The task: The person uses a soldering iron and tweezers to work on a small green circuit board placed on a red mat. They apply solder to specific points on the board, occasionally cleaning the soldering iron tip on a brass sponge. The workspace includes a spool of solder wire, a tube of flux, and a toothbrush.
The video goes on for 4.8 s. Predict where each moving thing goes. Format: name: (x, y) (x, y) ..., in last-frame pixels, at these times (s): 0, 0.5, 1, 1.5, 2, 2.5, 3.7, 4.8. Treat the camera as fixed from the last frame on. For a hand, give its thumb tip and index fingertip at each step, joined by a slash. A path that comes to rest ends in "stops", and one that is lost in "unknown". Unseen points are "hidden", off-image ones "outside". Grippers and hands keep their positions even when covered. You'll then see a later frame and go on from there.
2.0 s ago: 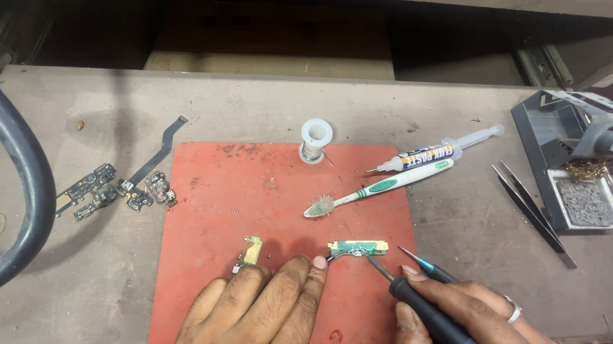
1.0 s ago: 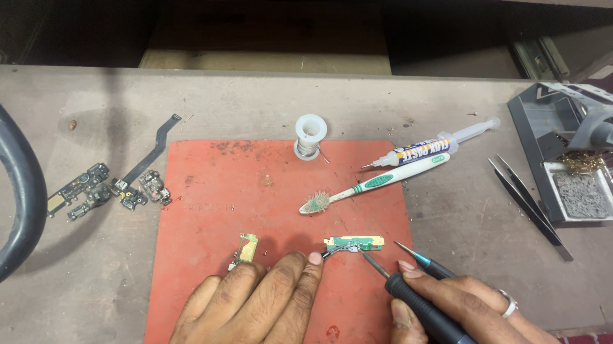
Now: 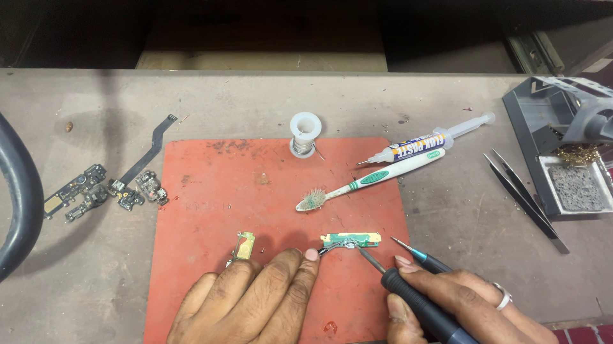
right hand: (403, 294)/(415, 268) (397, 285)/(413, 268) (411, 313)/(409, 265) (396, 272)/(413, 256) (397, 276)/(415, 259) (395, 275)/(414, 257) (397, 283)/(414, 260) (402, 299)/(412, 266)

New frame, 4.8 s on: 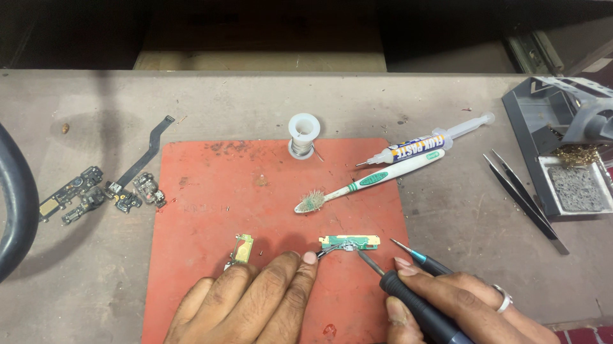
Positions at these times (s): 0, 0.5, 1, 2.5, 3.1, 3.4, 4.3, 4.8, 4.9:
black and blue soldering iron: (412, 300) (404, 301) (403, 302) (402, 301) (403, 301) (429, 294) stops
green circuit board with attached wires: (349, 243) (349, 244) (349, 244) (348, 245) (349, 245) (353, 249) (351, 255) stops
left hand: (288, 291)/(304, 254) (287, 292)/(305, 255) (288, 295)/(303, 258) (289, 296)/(302, 257) (290, 298)/(303, 258) (290, 294)/(301, 255) (292, 279)/(310, 241) (297, 268)/(311, 238) (300, 267)/(313, 239)
right hand: (400, 303)/(410, 269) (385, 290)/(401, 270) (386, 285)/(402, 268) (385, 283)/(403, 268) (384, 284)/(404, 270) (409, 292)/(426, 266) (418, 293)/(433, 265) stops

